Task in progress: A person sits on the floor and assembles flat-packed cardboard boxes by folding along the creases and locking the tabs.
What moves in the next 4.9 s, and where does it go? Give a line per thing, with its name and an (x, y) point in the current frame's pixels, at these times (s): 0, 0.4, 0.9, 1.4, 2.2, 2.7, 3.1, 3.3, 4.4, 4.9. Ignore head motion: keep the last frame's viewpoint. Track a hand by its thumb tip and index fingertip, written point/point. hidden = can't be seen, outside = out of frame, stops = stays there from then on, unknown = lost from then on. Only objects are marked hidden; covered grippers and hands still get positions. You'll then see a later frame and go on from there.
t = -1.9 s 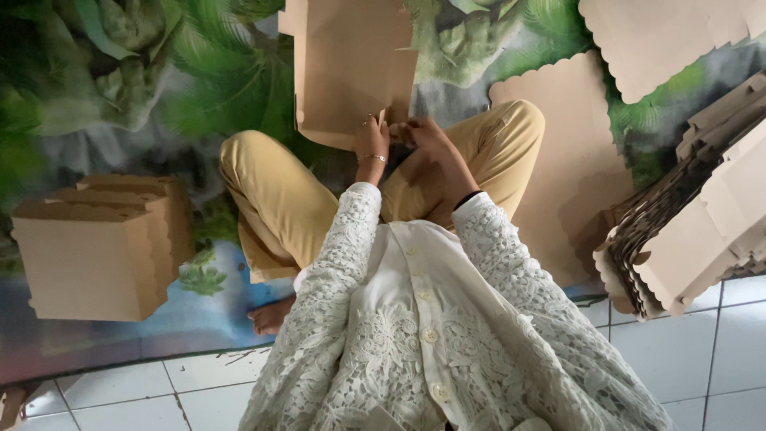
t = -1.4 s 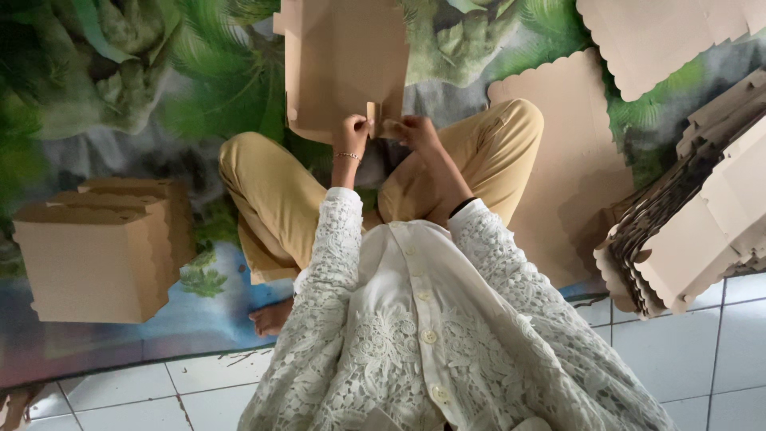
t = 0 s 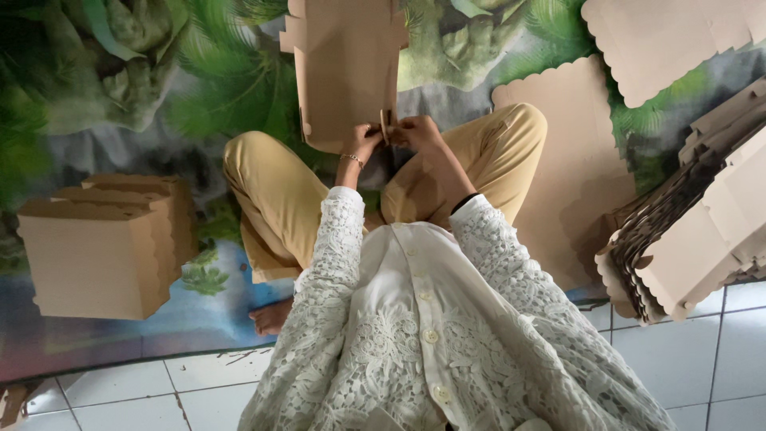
brown cardboard box with scalloped lid: (346, 67) (345, 69) (346, 68) (346, 67) (346, 66) (339, 64) (331, 61) (323, 61) (353, 67) (353, 68)
left hand: (388, 133)/(384, 131) (392, 129)/(389, 122) (391, 127)/(386, 118) (398, 129)/(392, 118) (398, 128)/(392, 116) (384, 131)/(381, 123) (359, 129)/(355, 124) (345, 134)/(346, 133) (387, 139)/(387, 132) (404, 86)/(370, 80)
right hand: (393, 129)/(395, 130) (397, 125)/(397, 126) (396, 127)/(398, 127) (397, 128)/(398, 126) (400, 128)/(399, 125) (396, 128)/(390, 124) (405, 129)/(394, 125) (404, 132)/(392, 128) (404, 70)/(405, 80) (390, 105)/(396, 99)

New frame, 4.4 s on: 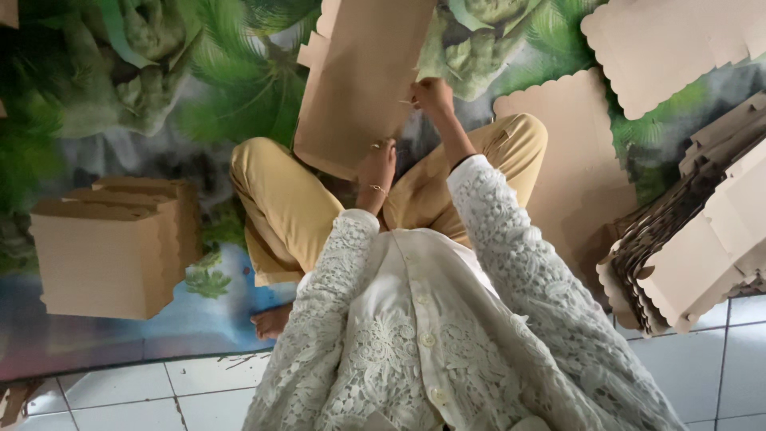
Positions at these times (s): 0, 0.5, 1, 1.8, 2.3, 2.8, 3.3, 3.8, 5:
brown cardboard box with scalloped lid: (361, 79) (362, 80) (350, 93) (326, 124) (329, 121) (332, 116) (337, 119) stops
left hand: (393, 149)/(393, 143) (411, 98)/(378, 92) (401, 82)/(388, 89) (379, 127)/(343, 108) (376, 123)/(353, 105) (376, 112)/(368, 110) (388, 113)/(379, 108) (391, 114)/(386, 109) (394, 110)/(385, 105)
right hand: (411, 83)/(412, 92) (397, 116)/(403, 111) (416, 116)/(432, 98) (383, 122)/(391, 98) (384, 119)/(390, 97) (404, 119)/(404, 111) (401, 114)/(410, 123) (404, 115)/(410, 111) (407, 112)/(409, 107)

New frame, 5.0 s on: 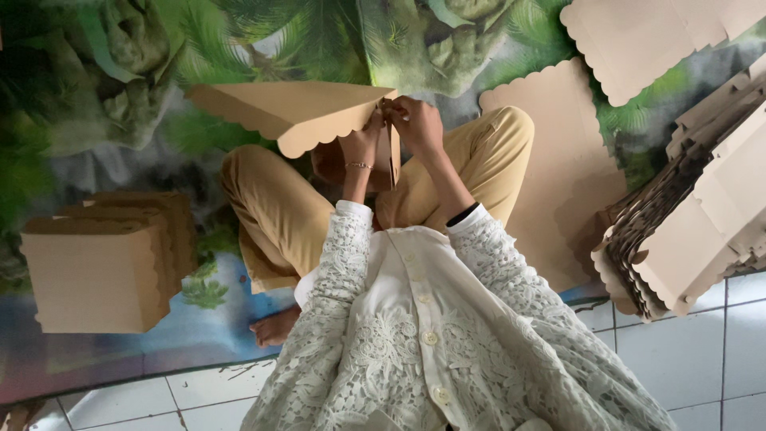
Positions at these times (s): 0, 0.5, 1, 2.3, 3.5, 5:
brown cardboard box with scalloped lid: (323, 120) (323, 123) (326, 116) (325, 116) (329, 102) (429, 92)
left hand: (377, 110)/(368, 106) (381, 110)/(374, 108) (382, 108)/(381, 127) (377, 105)/(366, 113) (401, 103)/(383, 115) (357, 120)/(349, 93)
right hand: (390, 111)/(392, 106) (388, 110)/(390, 108) (383, 110)/(389, 107) (410, 113)/(393, 98) (399, 105)/(402, 91) (363, 85)/(364, 94)

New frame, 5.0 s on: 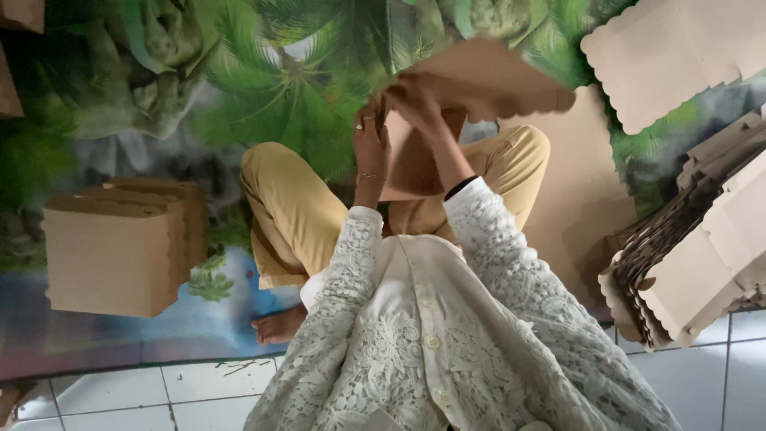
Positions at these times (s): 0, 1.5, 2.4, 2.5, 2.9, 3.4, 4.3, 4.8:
brown cardboard box with scalloped lid: (452, 102) (427, 101) (430, 111) stops
left hand: (379, 124)/(375, 97) (364, 117)/(355, 116) (384, 97)/(370, 79) (386, 98)/(377, 84) (388, 101)/(377, 89) (391, 109)/(370, 90) (393, 100)/(399, 109) (397, 102)/(400, 103)
right hand: (391, 90)/(391, 98) (372, 107)/(374, 103) (407, 103)/(403, 99) (433, 99)/(415, 95) (434, 96)/(428, 98) (409, 107)/(412, 99) (418, 106)/(414, 101) (408, 111)/(420, 105)

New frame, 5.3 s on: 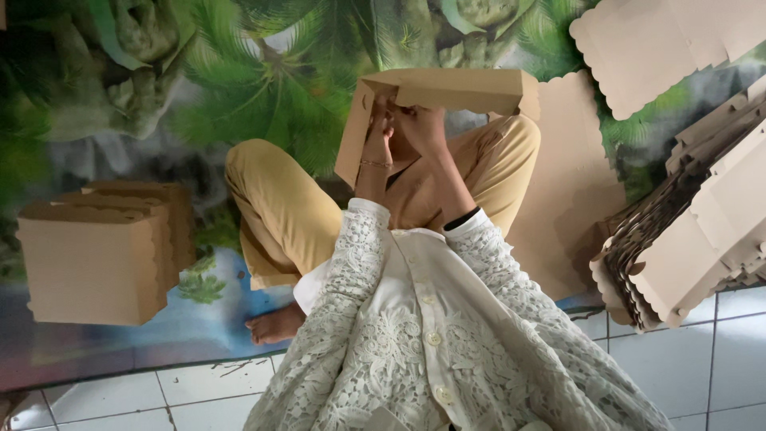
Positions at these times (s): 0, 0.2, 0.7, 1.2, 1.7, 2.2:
brown cardboard box with scalloped lid: (421, 98) (421, 100) (422, 99) (422, 101) (414, 94) (399, 94)
left hand: (357, 130)/(370, 116) (359, 112)/(380, 100) (383, 97)/(383, 106) (381, 97)/(390, 105) (406, 133)/(415, 139) (353, 95)/(348, 92)
right hand: (392, 97)/(401, 115) (396, 102)/(400, 114) (397, 105)/(404, 113) (401, 109)/(402, 110) (399, 90)/(404, 100) (366, 89)/(378, 103)

